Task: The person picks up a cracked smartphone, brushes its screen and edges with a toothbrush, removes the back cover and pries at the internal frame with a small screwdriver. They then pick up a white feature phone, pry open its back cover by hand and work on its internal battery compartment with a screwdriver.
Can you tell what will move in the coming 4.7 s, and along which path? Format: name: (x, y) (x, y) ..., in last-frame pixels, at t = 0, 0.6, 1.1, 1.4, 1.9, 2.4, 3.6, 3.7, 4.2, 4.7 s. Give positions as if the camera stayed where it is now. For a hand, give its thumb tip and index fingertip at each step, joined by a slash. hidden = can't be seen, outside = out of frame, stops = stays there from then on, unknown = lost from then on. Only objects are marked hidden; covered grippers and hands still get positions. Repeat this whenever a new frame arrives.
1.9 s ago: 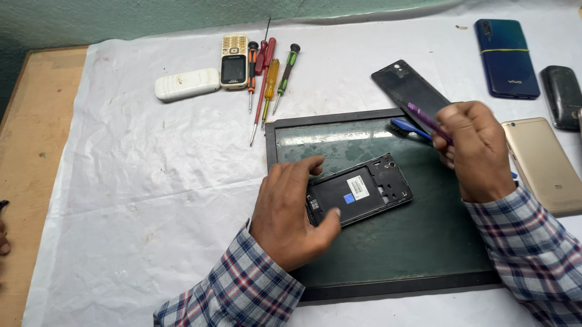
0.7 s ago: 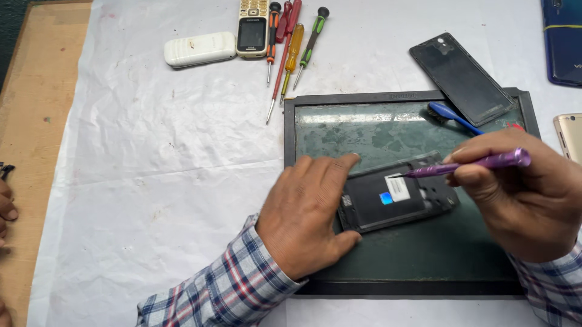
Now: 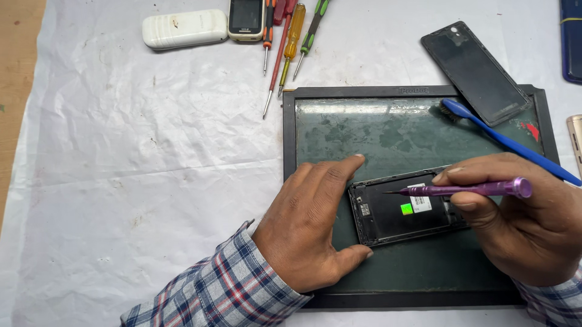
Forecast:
black smartphone: (411, 205) (420, 208) (420, 215) (401, 217) (370, 209) (365, 211) (369, 212) (373, 211) (372, 212) (365, 215)
purple precision screwdriver: (459, 190) (498, 184) (511, 189) (516, 184) (526, 181) (507, 204) (458, 210) (465, 205) (514, 184) (525, 184)
left hand: (366, 258)/(359, 158) (365, 261)/(374, 167) (368, 271)/(373, 174) (341, 260)/(355, 160) (327, 258)/(332, 153) (335, 254)/(334, 160) (335, 269)/(367, 246) (335, 255)/(368, 214) (337, 242)/(344, 200) (341, 251)/(330, 234)
right hand: (461, 199)/(461, 175) (519, 184)/(519, 181) (543, 190)/(534, 191) (547, 179)/(536, 184) (533, 171)/(533, 179) (498, 197)/(502, 192) (442, 189)/(420, 191) (454, 182)/(430, 184) (517, 162)/(505, 169) (525, 167)/(523, 172)

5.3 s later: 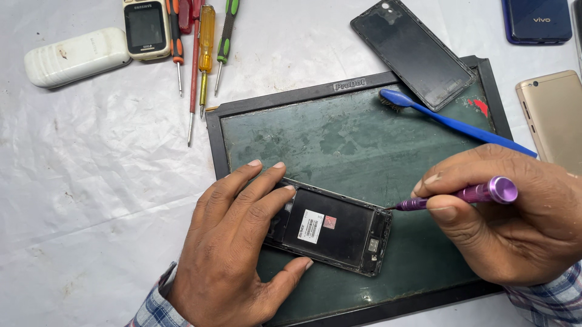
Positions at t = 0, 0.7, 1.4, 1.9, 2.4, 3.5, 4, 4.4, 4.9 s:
black smartphone: (322, 225) (319, 223) (335, 234) (341, 233) (337, 236) (335, 228) (332, 215) (314, 222) (280, 213)
purple precision screwdriver: (447, 199) (457, 196) (467, 183) hidden hidden (379, 137) stops
blue toothbrush: (457, 125) (457, 125) (457, 125) (457, 125) (457, 125) (457, 125) (457, 125) (457, 125) (456, 114)
left hand: (306, 264)/(290, 189) (270, 246)/(252, 160) (297, 280)/(273, 162) (302, 279)/(301, 185) (300, 285)/(293, 180) (291, 270)/(280, 166) (275, 255)/(266, 162) (302, 251)/(301, 164) (227, 172)/(296, 161)
right hand: (438, 199)/(439, 185) (446, 193)/(446, 180) (480, 165)/(468, 171) unknown

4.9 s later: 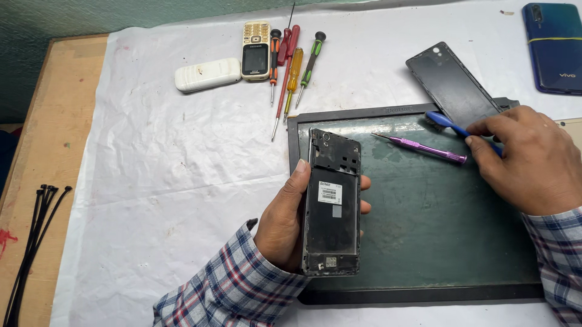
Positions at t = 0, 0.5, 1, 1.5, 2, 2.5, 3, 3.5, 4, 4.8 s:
black smartphone: (333, 203) (327, 202) (329, 202) (320, 196) (316, 190) (318, 188) (319, 188) (319, 188) (312, 189) (323, 195)
blue toothbrush: (491, 145) (414, 222) (418, 211) (411, 235) (413, 227) (410, 233) (407, 241) (408, 237) (413, 228) (397, 240)
left hand: (299, 161)/(349, 165) (296, 157)/(354, 174) (297, 161)/(349, 173) (286, 159)/(336, 164) (286, 164)/(314, 141) (297, 175)/(309, 139) (297, 176)/(310, 138) (295, 174)/(310, 140) (277, 164)/(308, 139) (284, 165)/(330, 155)
right hand: (472, 142)/(478, 132) (407, 234)/(390, 215) (416, 225)/(400, 207) (405, 248)/(391, 234) (403, 241)/(394, 231) (402, 244)/(392, 234) (401, 254)/(387, 239) (402, 250)/(389, 237) (402, 240)/(391, 228) (389, 255)/(375, 240)

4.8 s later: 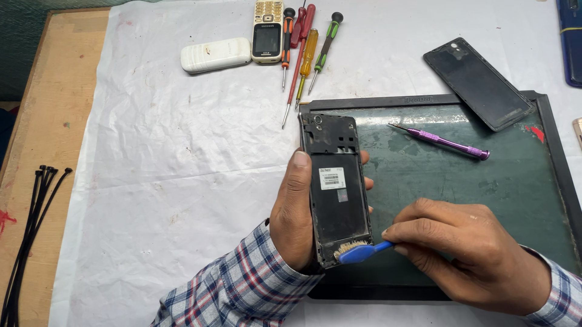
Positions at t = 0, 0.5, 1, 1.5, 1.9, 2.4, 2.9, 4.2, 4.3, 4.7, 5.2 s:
black smartphone: (336, 188) (332, 187) (362, 214) (365, 218) (368, 224) (370, 231) (369, 232) (333, 203) (332, 202) (334, 203) (327, 194)
blue toothbrush: (413, 238) (412, 238) (406, 244) (420, 224) (440, 199) (460, 181) (457, 182) (447, 198) (446, 200) (449, 194) (474, 173)
left hand: (297, 155)/(344, 146) (290, 154)/(341, 145) (338, 172)/(381, 179) (338, 174)/(389, 179) (344, 180)/(396, 199) (353, 190)/(398, 197) (352, 189)/(397, 198) (293, 158)/(353, 162) (292, 157)/(351, 162) (294, 156)/(355, 160) (290, 152)/(349, 147)
right hand: (402, 252)/(388, 236) (404, 250)/(389, 233) (402, 259)/(388, 238) (413, 234)/(400, 214) (426, 210)/(420, 191) (441, 191)/(435, 175) (437, 191)/(433, 176) (423, 208)/(419, 192) (422, 210)/(417, 195) (425, 203)/(421, 187) (441, 176)/(437, 164)

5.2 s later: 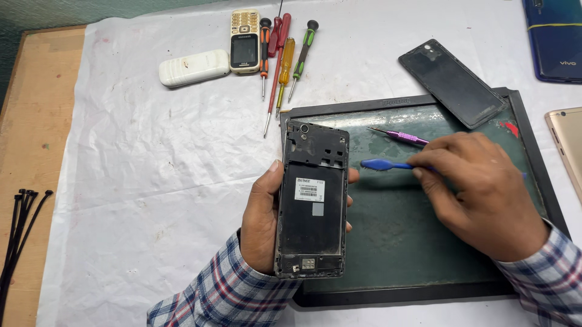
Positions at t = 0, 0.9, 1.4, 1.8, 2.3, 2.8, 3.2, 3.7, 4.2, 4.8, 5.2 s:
black smartphone: (312, 199) (321, 192) (327, 193) (335, 202) (342, 204) (343, 206) (340, 206) (338, 207) (341, 220) (352, 253) (364, 233)
blue toothbrush: (443, 171) (427, 181) stops
black phone back cover: (451, 84) (451, 84) (449, 74) (454, 77) (407, 134) (358, 200) (348, 217) (345, 212) (349, 230) (358, 266) (370, 243)
left hand: (272, 159)/(331, 151) (284, 159)/(334, 154) (300, 166)/(332, 155) (318, 183)/(332, 157) (330, 194)/(332, 158) (334, 197)/(336, 162) (331, 194)/(338, 164) (333, 198)/(339, 166) (329, 200)/(348, 176) (343, 233)/(381, 240) (352, 215)/(375, 221)
right hand: (421, 173)/(417, 162) (443, 123)/(457, 98) (448, 84)/(487, 59) (453, 78)/(489, 52) (425, 135)/(427, 113) (370, 200)/(368, 168) (353, 217)/(345, 177) (350, 226)/(339, 182) (366, 221)/(349, 185) (396, 184)/(365, 180) (399, 166)/(379, 169)

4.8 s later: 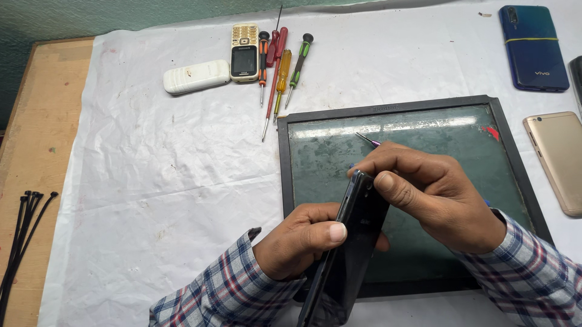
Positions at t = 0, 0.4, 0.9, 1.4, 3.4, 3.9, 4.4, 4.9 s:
black smartphone: (346, 248) (357, 230) (352, 201) (349, 195) (354, 140) (355, 139) (360, 136) (360, 137)
black phone back cover: (351, 248) (360, 230) (352, 201) (349, 195) (354, 139) (355, 139) (360, 136) (360, 137)
left hand: (338, 228)/(374, 237) (346, 212)/(368, 219) (332, 195)/(349, 193) (329, 191)/(346, 188) unknown
right hand: (386, 181)/(358, 179) (389, 165)/(371, 170) (446, 117)/(429, 149) (403, 138)/(382, 151) (379, 156)/(372, 168) (380, 156)/(373, 164) stops

